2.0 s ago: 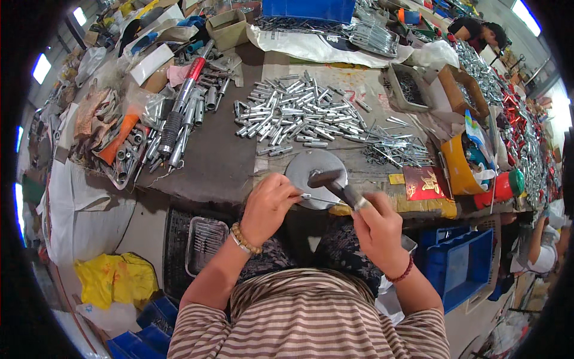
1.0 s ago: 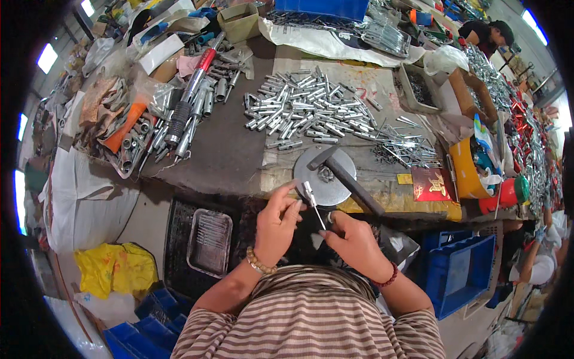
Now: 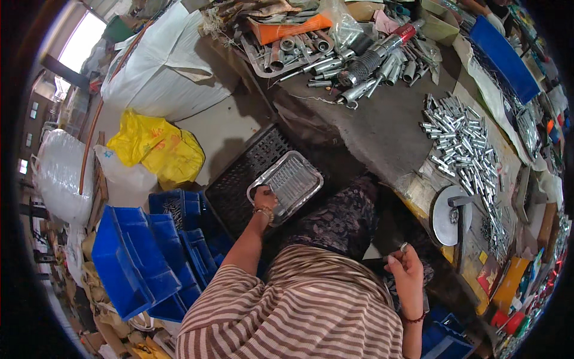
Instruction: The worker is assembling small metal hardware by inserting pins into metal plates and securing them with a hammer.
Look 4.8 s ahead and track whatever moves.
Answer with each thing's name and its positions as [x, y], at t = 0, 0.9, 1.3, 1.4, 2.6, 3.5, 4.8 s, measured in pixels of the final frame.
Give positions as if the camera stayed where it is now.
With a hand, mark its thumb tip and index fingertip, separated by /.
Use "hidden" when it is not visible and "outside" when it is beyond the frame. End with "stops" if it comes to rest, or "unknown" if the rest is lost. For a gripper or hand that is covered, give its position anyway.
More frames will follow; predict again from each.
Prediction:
chrome cylindrical socket: hidden hidden hidden [418, 149] [430, 212] stops
left hand: [274, 193]/[269, 187] [409, 149]/[412, 139] [413, 157]/[427, 143] [416, 161]/[427, 140] [426, 213]/[430, 208] stops
right hand: [390, 258]/[391, 251] [390, 254]/[397, 245] [470, 246]/[478, 244] [481, 239]/[488, 234] [440, 242]/[446, 240] [438, 238]/[440, 235] [438, 227]/[443, 223]

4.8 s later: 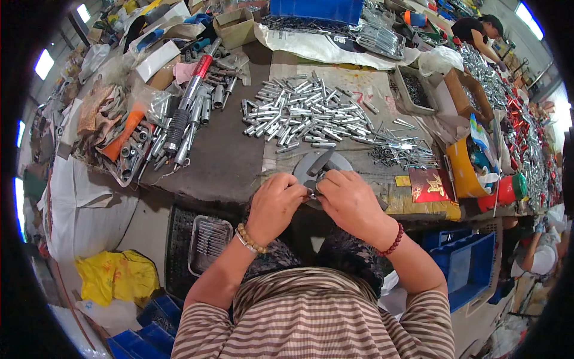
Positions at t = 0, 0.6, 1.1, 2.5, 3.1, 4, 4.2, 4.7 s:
dark-handled hammer: [330, 166] [339, 171] [343, 192] [343, 175] stops
chrome cylindrical socket: [308, 195] [309, 196] [310, 194] [239, 211] [213, 260] hidden hidden hidden
thin steel rod: [317, 197] [333, 199] [331, 198] [258, 234] hidden hidden hidden hidden
chrome cylindrical socket: hidden hidden hidden hidden hidden hidden [283, 146] [306, 189]
left hand: [301, 198]/[303, 192] [305, 198]/[304, 193] [304, 197]/[305, 193] [246, 219]/[232, 208] [212, 258]/[209, 256] [276, 156]/[273, 150] [283, 153]/[279, 145] [302, 191]/[297, 183]
right hand: [323, 199]/[323, 193] [357, 191]/[357, 178] [358, 215]/[354, 206] [314, 245]/[316, 238] [312, 246]/[309, 237] [311, 245]/[312, 233] [357, 221]/[364, 212] [396, 167]/[397, 165]

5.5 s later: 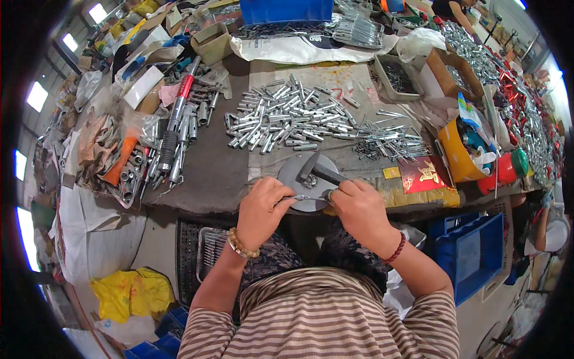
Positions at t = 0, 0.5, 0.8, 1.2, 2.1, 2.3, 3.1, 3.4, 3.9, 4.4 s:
dark-handled hammer: [326, 174] [326, 174] [326, 174] [326, 174] [326, 174] [326, 174] [326, 174] [326, 174] [326, 188] [329, 177]
right hand: [338, 205]/[336, 200] [334, 205]/[330, 199] [331, 204]/[327, 198] [364, 163]/[372, 158] [316, 197]/[316, 190] [310, 201]/[308, 194] [308, 200]/[304, 196] [320, 198]/[317, 189] [345, 205]/[341, 196] [345, 195]/[344, 179]

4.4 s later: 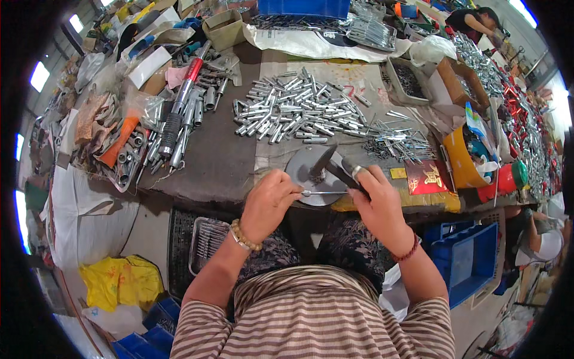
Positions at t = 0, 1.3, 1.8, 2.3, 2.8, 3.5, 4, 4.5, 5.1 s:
chrome cylindrical socket: [303, 193] [274, 201] [217, 262] hidden hidden hidden hidden hidden hidden
thin steel rod: [328, 193] [288, 229] hidden hidden hidden hidden hidden hidden hidden
chrome cylindrical socket: hidden hidden hidden hidden hidden [282, 169] [292, 194] [303, 192] [302, 194]
thin steel rod: hidden hidden hidden hidden hidden hidden [401, 173] [320, 197] [315, 195]
left hand: [297, 197]/[297, 192] [277, 216]/[264, 196] [215, 260]/[211, 258] [193, 262]/[193, 262] [262, 138]/[256, 127] [274, 165]/[276, 157] [288, 197]/[290, 187] [296, 197]/[296, 189] [296, 198]/[297, 191]
right hand: [353, 192]/[353, 176] [299, 246]/[306, 239] [309, 243]/[304, 233] [304, 250]/[304, 244] [303, 247]/[306, 240] [397, 169]/[403, 161] [405, 177]/[405, 169] [335, 205]/[335, 197] [331, 202]/[330, 195]

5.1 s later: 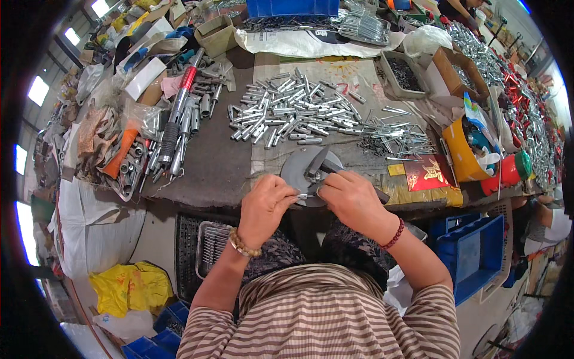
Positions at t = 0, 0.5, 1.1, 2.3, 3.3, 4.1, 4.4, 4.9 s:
dark-handled hammer: [333, 169] [333, 169] [333, 169] [339, 180] [335, 176] stops
chrome cylindrical socket: [299, 196] [300, 196] [303, 195] [302, 196] [301, 193] [228, 229] [220, 265] hidden
thin steel rod: [312, 197] [316, 197] [312, 196] [328, 195] [316, 212] [246, 247] hidden hidden
left hand: [293, 200]/[293, 193] [294, 200]/[295, 194] [296, 200]/[296, 194] [294, 199]/[295, 192] [293, 201]/[293, 186] [233, 234]/[225, 227] [222, 268]/[219, 267] [227, 257]/[223, 254]
right hand: [329, 203]/[326, 196] [322, 188]/[315, 181] [315, 192]/[314, 175] [355, 197]/[353, 184] [327, 225]/[335, 216] [314, 242]/[310, 234] [308, 246]/[304, 239] [316, 244]/[315, 240]

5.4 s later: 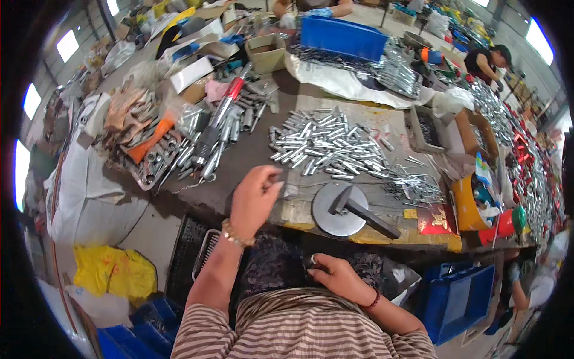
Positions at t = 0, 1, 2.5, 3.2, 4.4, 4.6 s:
chrome cylindrical socket: hidden [314, 220] [320, 222] [319, 221] [326, 219] [325, 223]
left hand: [278, 185]/[276, 173] [315, 224]/[316, 217] [315, 226]/[316, 219] [313, 225]/[312, 220] [315, 221]/[316, 217] [318, 224]/[317, 220]
right hand: [311, 272]/[312, 267] [409, 211]/[406, 202] [349, 227]/[343, 218] [393, 200]/[399, 195] [337, 217]/[338, 204] [337, 221]/[338, 204]

